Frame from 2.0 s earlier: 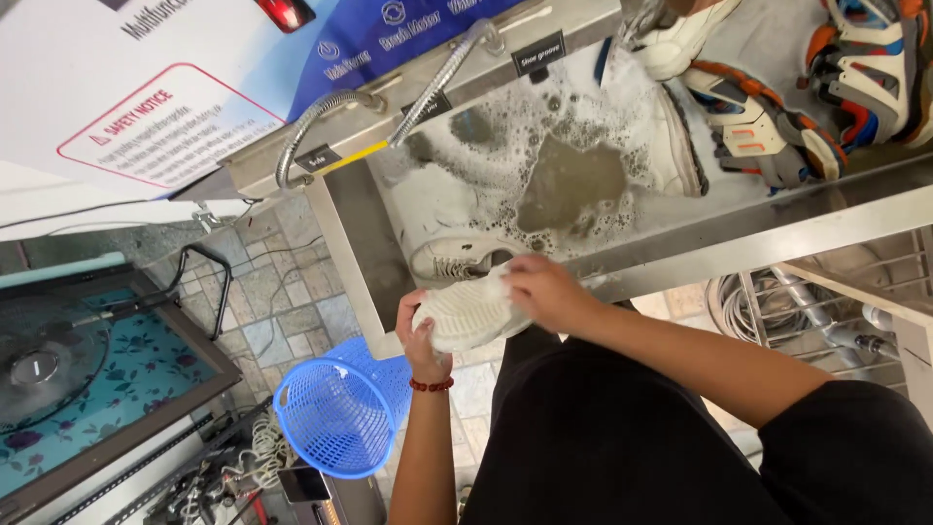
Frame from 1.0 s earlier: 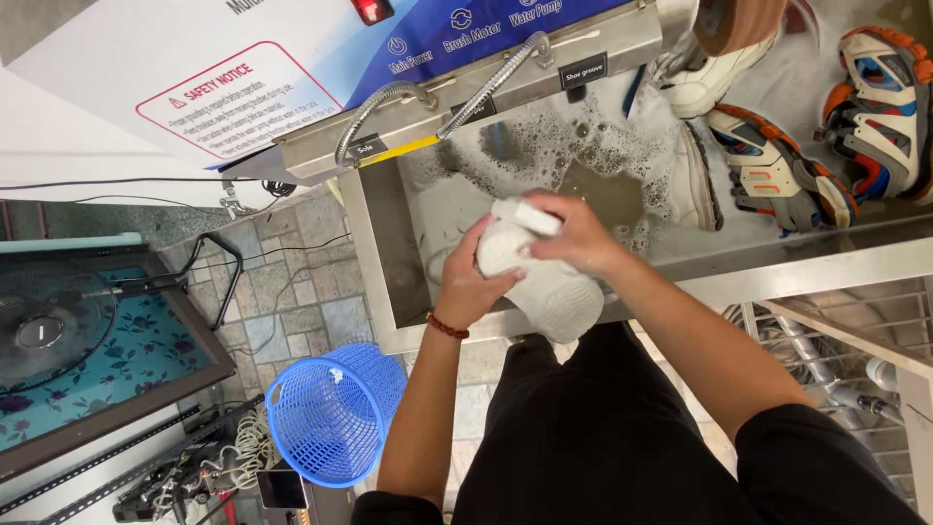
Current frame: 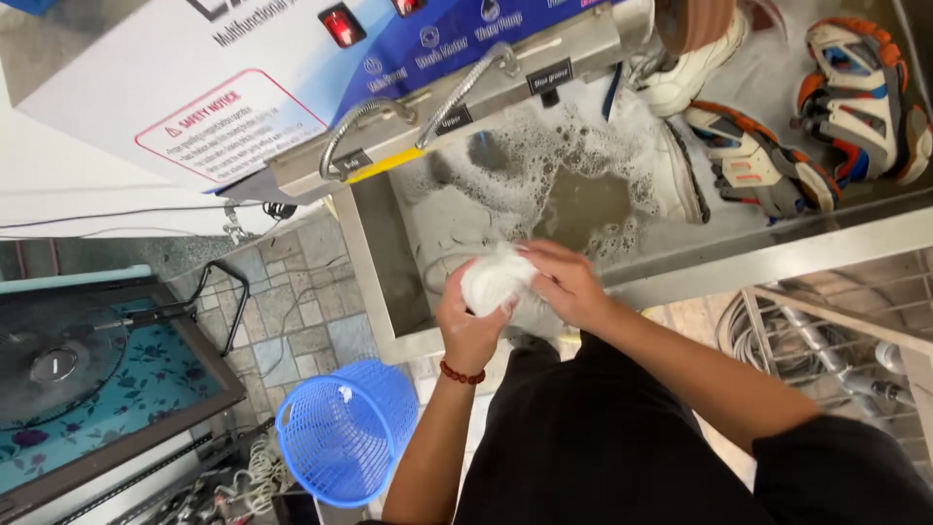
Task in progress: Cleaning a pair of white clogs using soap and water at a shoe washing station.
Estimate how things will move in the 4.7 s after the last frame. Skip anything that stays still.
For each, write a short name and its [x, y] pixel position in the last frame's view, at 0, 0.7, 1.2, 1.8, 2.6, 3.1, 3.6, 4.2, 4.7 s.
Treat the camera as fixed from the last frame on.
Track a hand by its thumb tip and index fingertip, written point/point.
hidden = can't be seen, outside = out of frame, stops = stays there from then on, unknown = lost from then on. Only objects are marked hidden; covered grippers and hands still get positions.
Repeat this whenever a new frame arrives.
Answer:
white clog: [503, 287] [500, 289] [495, 250] [492, 271] [486, 309] [466, 302] [470, 294] [467, 304] [442, 290]
white sponge: [516, 260] [524, 257] [485, 301] [539, 219] [554, 306] [475, 387] [480, 373] [539, 306] [511, 313]
left hand: [512, 299]/[479, 261] [517, 316]/[490, 305] [511, 306]/[495, 288] [505, 330]/[467, 332] [501, 371]/[463, 355] [505, 386]/[474, 355] [492, 365]/[468, 355] [506, 367]/[475, 369] [493, 338]/[471, 345]
right hand: [532, 277]/[519, 257] [543, 278]/[530, 254] [502, 324]/[489, 307] [550, 242]/[544, 212] [555, 334]/[557, 285] [508, 415]/[481, 390] [510, 393]/[486, 367] [549, 322]/[535, 298] [529, 328]/[517, 306]

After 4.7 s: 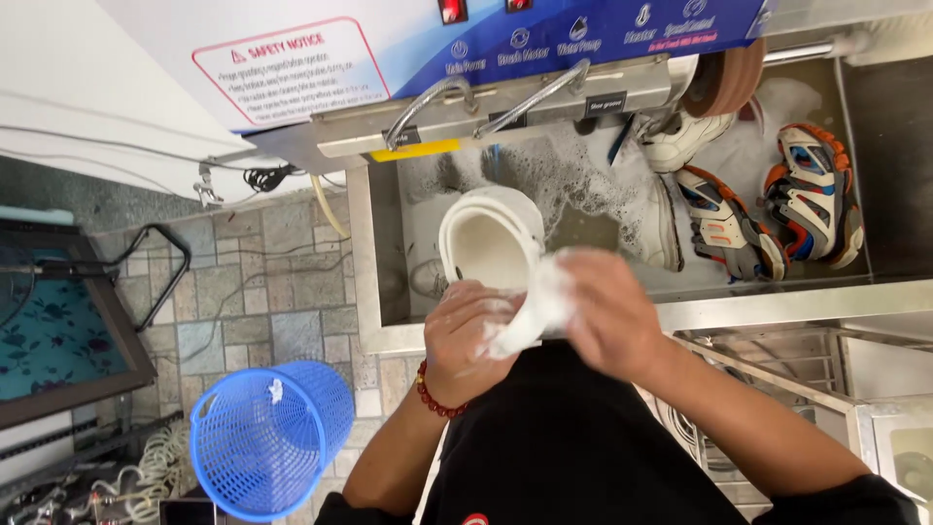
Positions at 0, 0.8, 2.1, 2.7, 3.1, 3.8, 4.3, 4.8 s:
white clog: [496, 260] [517, 291] [504, 249] [544, 266] [517, 276] [528, 248] [558, 242] [518, 261]
white sponge: [551, 295] [570, 222] [506, 298] [586, 202] [543, 207] [571, 151] [562, 187] [552, 226]
left hand: [537, 313]/[518, 314] [517, 359]/[480, 352] [529, 287]/[519, 265] [551, 310]/[551, 275] [540, 281]/[533, 243] [522, 277]/[527, 246] [559, 285]/[540, 232] [531, 260]/[518, 244]
right hand: [564, 311]/[560, 288] [578, 240]/[570, 218] [513, 327]/[509, 301] [600, 209]/[579, 194] [547, 240]/[542, 203] [567, 180]/[567, 158] [576, 236]/[584, 174] [546, 251]/[542, 212]

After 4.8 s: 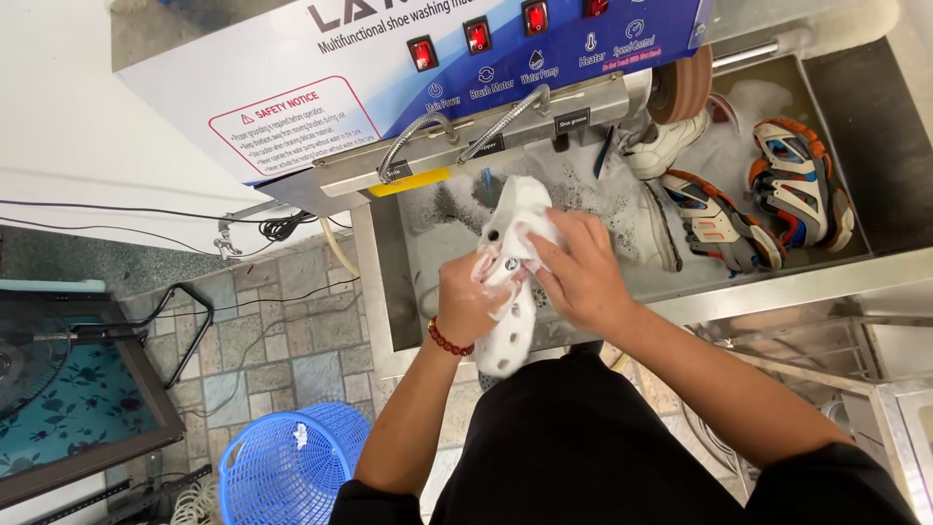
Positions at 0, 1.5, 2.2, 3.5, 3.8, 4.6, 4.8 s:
white clog: [512, 274] [489, 276] [498, 279] [549, 248] [560, 259] [573, 239] [575, 228]
white sponge: [536, 238] [499, 291] [515, 246] [656, 243] [639, 247] [646, 247] [655, 248]
left hand: [524, 272]/[510, 258] [455, 249]/[468, 249] [461, 246]/[471, 245] [557, 239]/[534, 223] [577, 253]/[559, 258] [555, 223]/[556, 232] [550, 207]/[561, 209]
right hand: [535, 261]/[525, 226] [522, 313]/[501, 277] [517, 283]/[499, 259] [662, 252]/[654, 242] [645, 256]/[638, 247] [647, 251]/[643, 242] [659, 253]/[654, 245]

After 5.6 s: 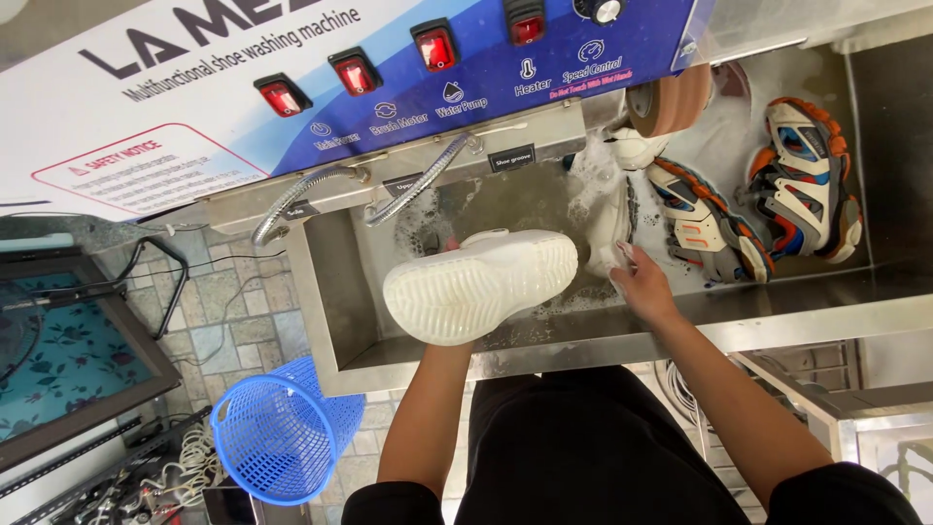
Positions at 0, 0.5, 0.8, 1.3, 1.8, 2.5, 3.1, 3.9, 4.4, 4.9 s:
white clog: [480, 284] [454, 321] [433, 307] [465, 242] [499, 271] [487, 289] [509, 275] [513, 295] [509, 318] [434, 271]
white sponge: [614, 257] [576, 254] [557, 250] hidden hidden hidden hidden hidden hidden hidden
left hand: [459, 247]/[493, 235] [420, 266]/[454, 248] [402, 275]/[434, 251] [428, 274]/[445, 260] [409, 280]/[420, 266] [434, 333]/[443, 284] [477, 371]/[445, 280] [409, 369]/[441, 303] [424, 386]/[467, 317] [393, 374]/[406, 283]
right hand: [611, 271]/[620, 244] [572, 273]/[583, 231] [553, 265]/[565, 235] [512, 282]/[517, 237] [519, 298]/[540, 257] [500, 343]/[536, 276] [501, 364]/[561, 278] [490, 397]/[556, 300] [534, 319]/[537, 278] [515, 282]/[506, 244]

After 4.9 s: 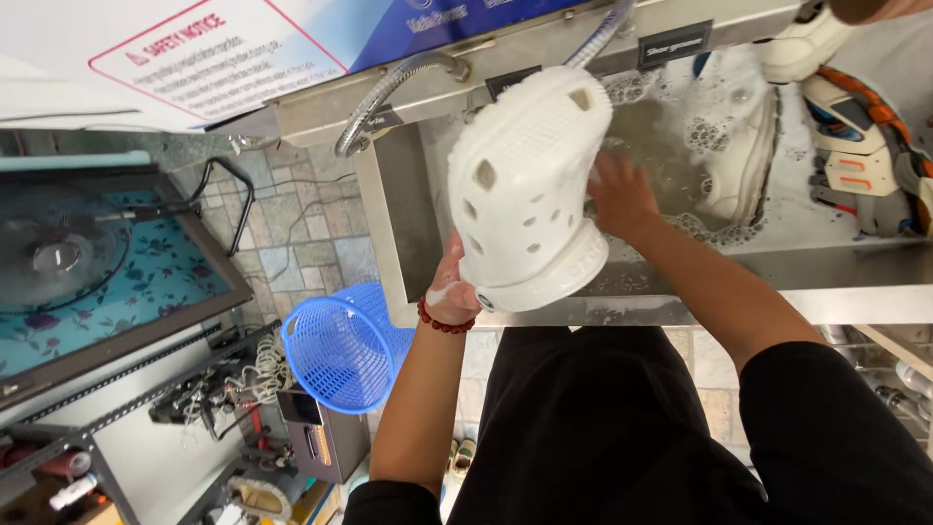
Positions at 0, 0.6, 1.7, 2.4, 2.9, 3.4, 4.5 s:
white clog: [531, 187] [575, 229] [577, 183] [583, 182] [585, 167] [571, 202] [575, 230]
white sponge: hidden [685, 179] [602, 275] [579, 269] hidden hidden hidden
left hand: [478, 304]/[492, 201] [535, 330]/[544, 236] [559, 236]/[556, 191] [540, 216]/[581, 207] [555, 214]/[594, 202] [551, 194]/[585, 192] [548, 195]/[595, 192]
right hand: [601, 213]/[594, 168] [714, 192]/[683, 154] [603, 242]/[579, 259] [573, 272]/[580, 250] [585, 230]/[587, 216] [580, 254]/[578, 238] [567, 249]/[565, 236]

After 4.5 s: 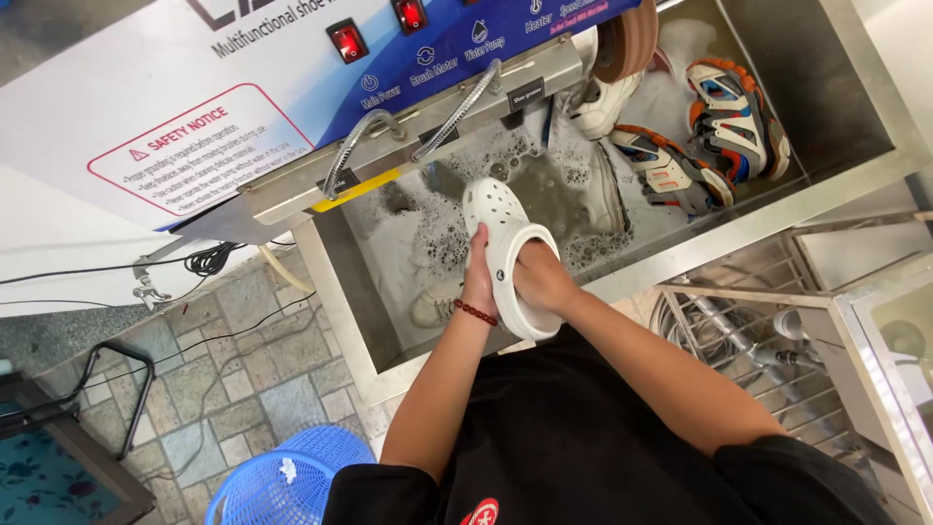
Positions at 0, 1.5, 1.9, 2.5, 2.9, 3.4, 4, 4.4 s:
white clog: [507, 254] [487, 245] [466, 242] [479, 240] [457, 239] [464, 260] [464, 252] [476, 261]
white sponge: hidden hidden [499, 263] [499, 262] [500, 262] [550, 244] [541, 234] [533, 227]
left hand: [479, 230]/[512, 224] [471, 228]/[487, 220] [434, 226]/[462, 215] [457, 227]/[487, 216] [433, 224]/[463, 212] [422, 234]/[454, 220] [446, 235]/[448, 215] [453, 231]/[481, 223]
right hand: [507, 265]/[501, 258] [497, 260]/[495, 250] [496, 285]/[489, 262] [504, 254]/[505, 248] [503, 282]/[496, 260] [560, 265]/[551, 232] [500, 293]/[493, 280] [511, 273]/[500, 251]

